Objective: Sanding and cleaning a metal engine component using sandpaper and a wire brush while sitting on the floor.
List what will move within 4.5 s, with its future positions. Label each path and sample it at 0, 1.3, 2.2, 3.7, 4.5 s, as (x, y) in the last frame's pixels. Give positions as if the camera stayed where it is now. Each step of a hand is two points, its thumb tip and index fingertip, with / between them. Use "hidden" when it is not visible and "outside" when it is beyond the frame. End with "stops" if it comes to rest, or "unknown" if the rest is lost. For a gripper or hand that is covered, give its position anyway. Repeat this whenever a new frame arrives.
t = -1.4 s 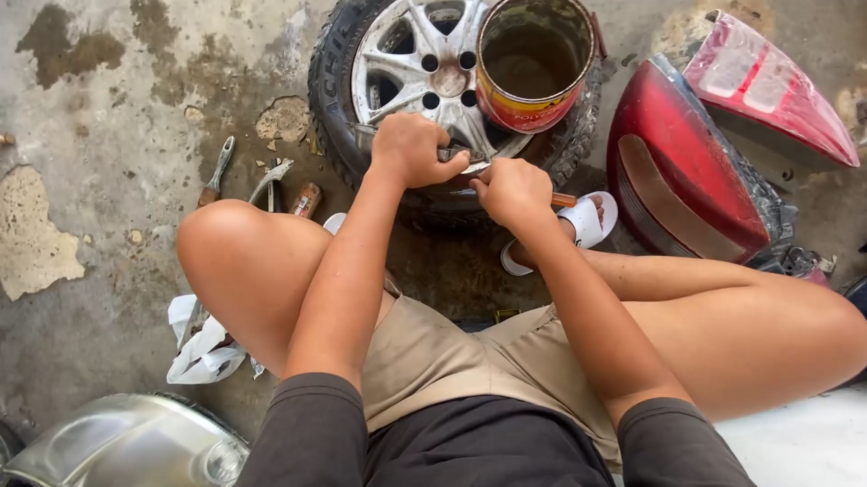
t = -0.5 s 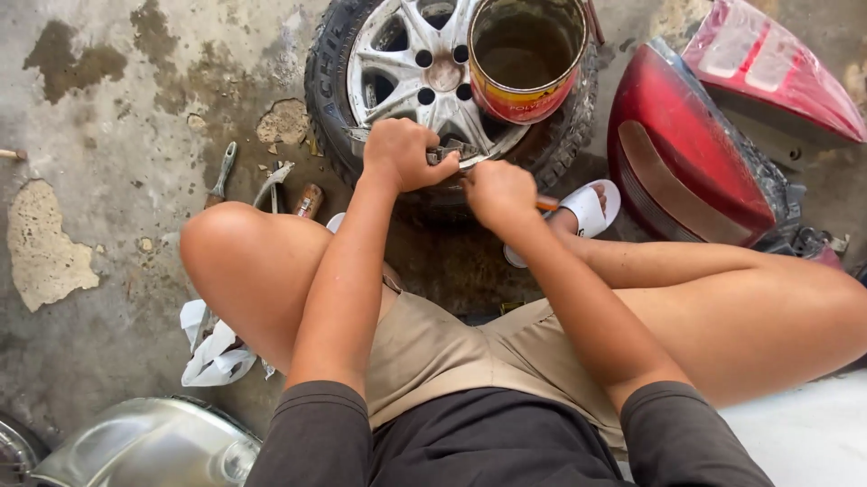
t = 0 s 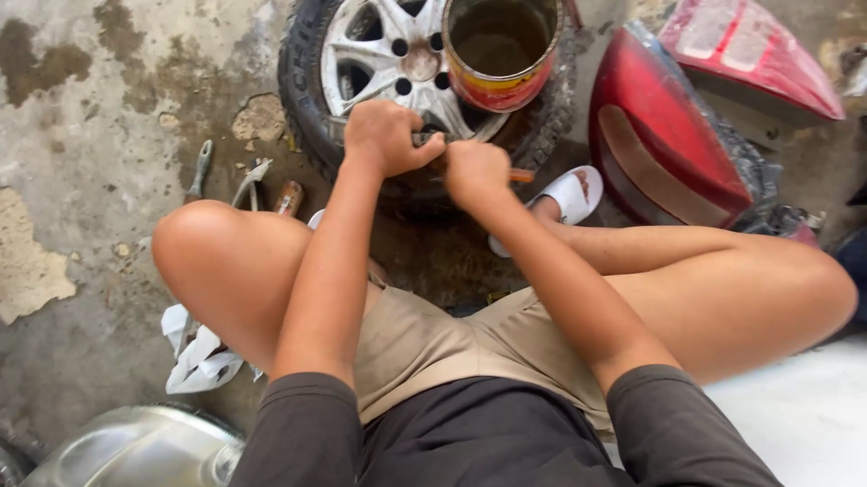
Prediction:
right hand: (458, 162)/(460, 172) (450, 173)/(454, 175) (447, 177)/(451, 188) (457, 175)/(453, 188) (442, 166)/(437, 178)

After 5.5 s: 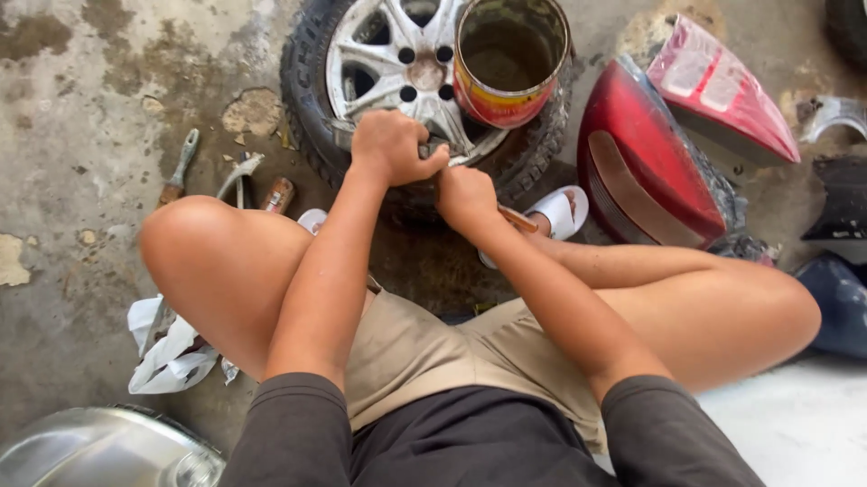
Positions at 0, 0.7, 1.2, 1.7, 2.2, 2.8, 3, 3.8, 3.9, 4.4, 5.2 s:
orange-handled tool wrapped in sandpaper: (477, 198) (503, 188) (496, 193) (500, 198) (488, 192) (503, 197) (498, 197) (511, 193) (500, 194) (562, 193) (516, 216)
left hand: (443, 150)/(409, 153) (450, 143)/(413, 143) (446, 145)/(410, 150) (447, 144)/(408, 153) (450, 147)/(414, 147) (448, 148)/(414, 148) (445, 147)/(411, 147) (445, 151)/(410, 152) (447, 151)/(411, 152) (437, 159)/(404, 153) (420, 144)/(391, 148)
right hand: (443, 183)/(451, 190) (453, 172)/(465, 180) (453, 180)/(466, 186) (458, 182)/(469, 193) (447, 180)/(457, 184) (463, 182)/(469, 186) (452, 182)/(461, 182) (468, 181)/(478, 183) (456, 179)/(465, 181) (541, 186)/(545, 198) (492, 211)/(493, 215)

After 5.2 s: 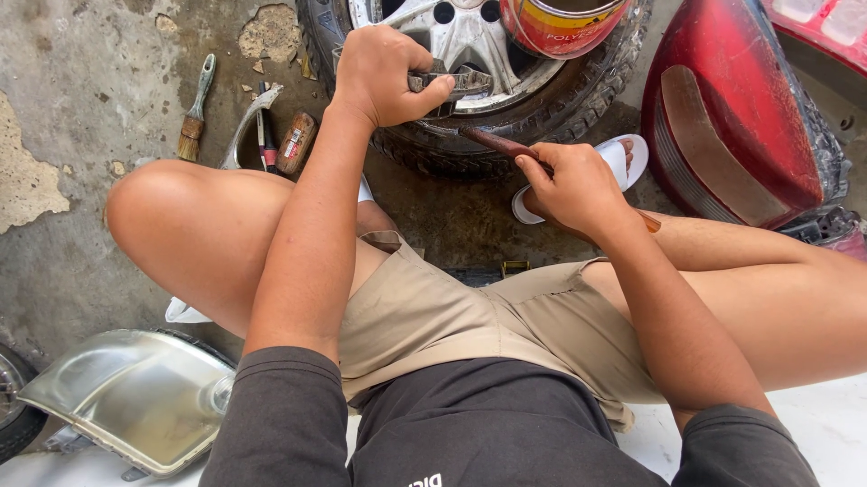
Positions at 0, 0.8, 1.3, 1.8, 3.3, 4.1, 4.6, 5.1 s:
grey metal engine component: (423, 80) (440, 84) (442, 77) (446, 80) (444, 80) (441, 81) stops
orange-handled tool wrapped in sandpaper: (555, 169) (537, 166) (545, 149) (514, 149) (575, 171) (536, 149) (508, 144) (542, 154)
left hand: (446, 77)/(411, 82) (472, 84)/(438, 79) (475, 78)/(439, 72) (499, 80)/(437, 81) (502, 78)/(431, 85) (499, 73)/(433, 81) (503, 72)/(434, 81) (499, 75)/(428, 84)
right hand: (528, 162)/(528, 166) (512, 156)/(514, 162) (494, 128)/(507, 138) (478, 137)/(484, 143) (531, 161)/(546, 164) (494, 135)/(502, 142) (480, 140)/(483, 144) (489, 134)/(502, 137)

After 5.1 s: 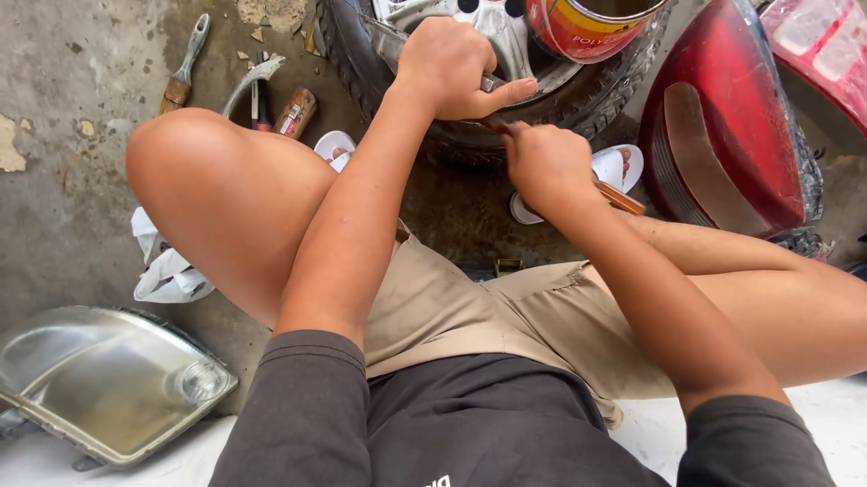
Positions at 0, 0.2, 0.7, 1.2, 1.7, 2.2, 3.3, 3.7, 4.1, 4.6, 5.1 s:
grey metal engine component: (469, 77) (475, 78) (470, 79) (468, 83) (467, 87) (465, 84) (433, 100) (455, 112) (459, 98) (460, 88) (465, 85)
orange-handled tool wrapped in sandpaper: (558, 164) (523, 149) (542, 154) (530, 158) (524, 162) (600, 193) (559, 193) (567, 201) (559, 181) (544, 170) (529, 164)
left hand: (531, 81)/(457, 81) (534, 84)/(464, 80) (534, 81)/(463, 82) (529, 89)/(458, 89) (530, 89)/(456, 91) (509, 86)/(452, 85) (418, 87)/(394, 109) (468, 100)/(442, 116) (479, 88)/(459, 90) (469, 69)/(450, 74) (474, 70)/(450, 77)
right hand: (509, 138)/(519, 143) (483, 128)/(490, 139) (491, 131)/(499, 135) (488, 140)/(490, 143) (480, 137)/(487, 145) (581, 196)/(576, 186) (546, 197)/(542, 188) (542, 192)/(538, 185) (525, 161)/(537, 174) (498, 151)/(507, 161) (489, 142)/(501, 149)

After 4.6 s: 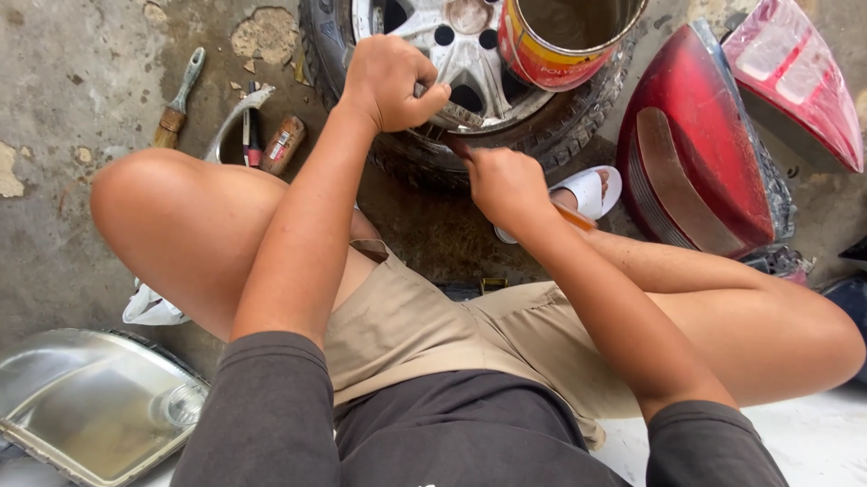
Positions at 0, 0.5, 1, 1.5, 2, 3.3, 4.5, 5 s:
orange-handled tool wrapped in sandpaper: (515, 183) (501, 177) (512, 184) (500, 188) (494, 190) (506, 173) (513, 179) (503, 173)

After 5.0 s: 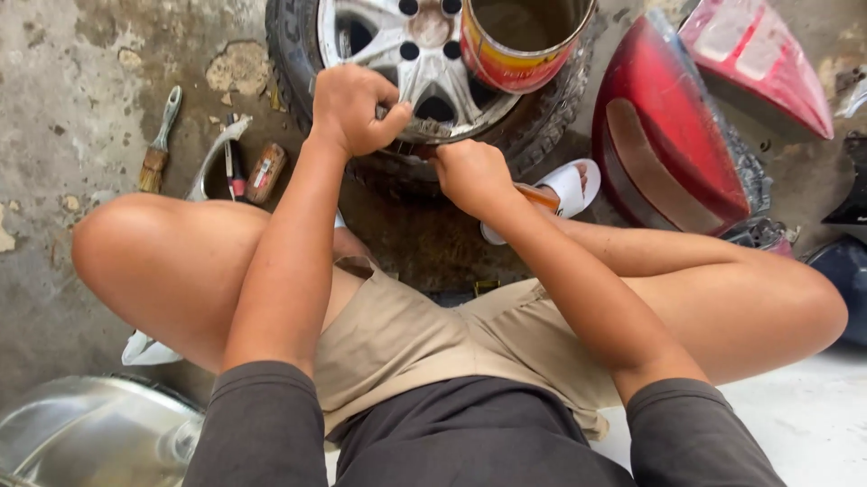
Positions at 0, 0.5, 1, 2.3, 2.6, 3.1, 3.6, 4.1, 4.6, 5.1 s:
grey metal engine component: (397, 123) (394, 133) (389, 129) (336, 106) (310, 87) (331, 40) (331, 52) (332, 47) (350, 34) (379, 4)
orange-handled tool wrapped in sandpaper: (482, 176) (490, 171) (525, 184) outside outside outside outside (516, 5) hidden hidden
left hand: (403, 110)/(385, 112) (399, 113)/(377, 119) (397, 116)/(383, 117) (288, 80)/(290, 120) (264, 51)/(264, 101) outside/(285, 52) (294, 16)/(287, 68) (298, 13)/(292, 67) outside/(316, 51) outside/(344, 41)
right hand: (437, 164)/(450, 168) (442, 164)/(457, 169) (471, 176)/(494, 184) outside outside outside outside outside/(498, 6) (521, 54)/(535, 56) outside/(434, 2)

